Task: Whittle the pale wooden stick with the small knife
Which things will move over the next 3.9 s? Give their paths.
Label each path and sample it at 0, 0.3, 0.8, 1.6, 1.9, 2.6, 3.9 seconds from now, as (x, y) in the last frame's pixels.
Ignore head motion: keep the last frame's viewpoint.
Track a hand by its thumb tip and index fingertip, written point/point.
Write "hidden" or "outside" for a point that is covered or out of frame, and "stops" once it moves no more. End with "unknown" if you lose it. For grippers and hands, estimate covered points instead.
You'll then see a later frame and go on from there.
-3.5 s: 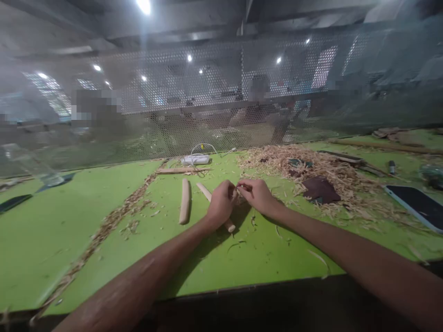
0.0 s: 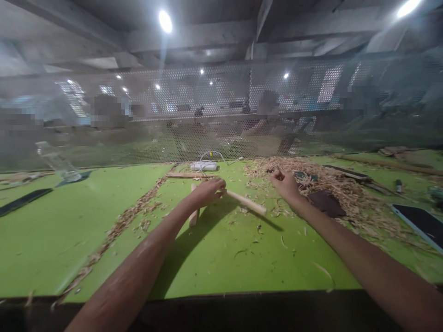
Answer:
pale wooden stick: (239, 198) (232, 168) (247, 179) (240, 197) (251, 181) (247, 191) (254, 200)
small knife: hidden (282, 173) (265, 181) (263, 185) (292, 166) (251, 189) hidden
left hand: (222, 193)/(223, 193) (227, 181)/(226, 187) (248, 197)/(251, 206) (243, 194)/(235, 194) (241, 190)/(236, 200) (251, 192)/(248, 203) (256, 200)/(249, 212)

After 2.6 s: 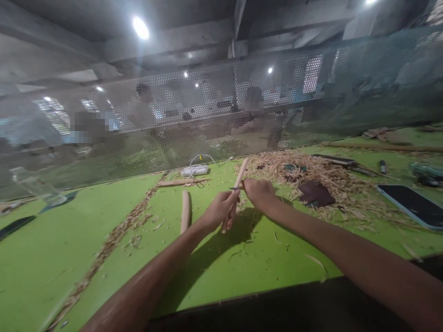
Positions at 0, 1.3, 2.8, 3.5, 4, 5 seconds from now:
pale wooden stick: (235, 191) (242, 199) (242, 197) (230, 192) (232, 193) (235, 194)
small knife: (242, 187) hidden (274, 166) (240, 187) (240, 187) (245, 180)
left hand: (240, 191)/(239, 203) (245, 199)/(240, 212) (249, 200)/(244, 211) (243, 188)/(233, 203) (243, 193)/(236, 203) (241, 195)/(237, 204)

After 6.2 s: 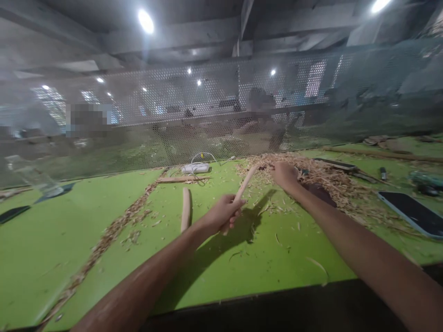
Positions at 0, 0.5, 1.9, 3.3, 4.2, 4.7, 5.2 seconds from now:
pale wooden stick: (239, 196) (236, 194) (236, 187) (235, 190) (252, 191) (237, 189) (237, 191)
small knife: (274, 167) (258, 173) (240, 188) (242, 185) (283, 166) (244, 183) (245, 181)
left hand: (245, 202)/(240, 207) (237, 193)/(244, 201) (236, 189)/(237, 198) (235, 190)/(237, 198) (249, 194)/(248, 208) (233, 190)/(237, 198) (236, 191)/(238, 199)
right hand: (274, 170)/(276, 172) (254, 172)/(258, 182) (241, 184)/(243, 190) (248, 181)/(246, 185) (286, 168)/(288, 170) (246, 182)/(250, 188) (250, 178)/(248, 183)

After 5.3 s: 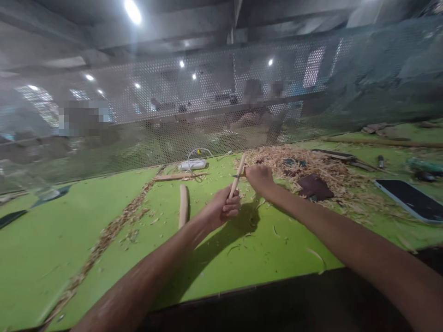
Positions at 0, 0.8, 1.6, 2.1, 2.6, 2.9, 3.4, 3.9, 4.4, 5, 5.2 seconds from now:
small knife: (243, 174) hidden (238, 181) (238, 181) (251, 168) (258, 164) (241, 180) (241, 180) (240, 180) (243, 176) (244, 176)

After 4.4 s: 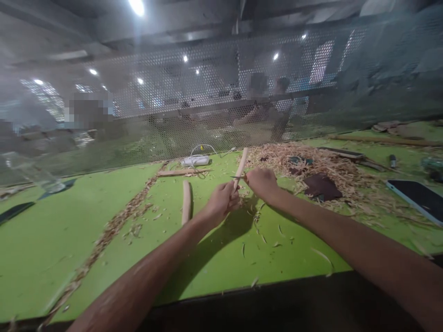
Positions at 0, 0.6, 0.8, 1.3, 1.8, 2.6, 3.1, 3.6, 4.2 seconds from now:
pale wooden stick: (237, 180) (238, 179) (238, 178) (243, 181) (236, 180) (239, 182) (240, 184) (252, 181) (238, 174)
small knife: (244, 177) (248, 173) (248, 173) (253, 169) (243, 178) (248, 172) (250, 172) (247, 174) (243, 178)
left hand: (236, 181)/(237, 189) (237, 182)/(238, 191) (240, 182)/(238, 192) (240, 184)/(242, 193) (234, 182)/(238, 188) (235, 185)/(239, 189) (238, 185)/(240, 190) (249, 185)/(250, 196) (239, 180)/(238, 188)
right hand: (249, 177)/(252, 183) (256, 172)/(256, 176) (257, 171)/(257, 175) (260, 169)/(262, 175) (247, 177)/(248, 182) (255, 170)/(256, 175) (256, 170)/(256, 173) unknown

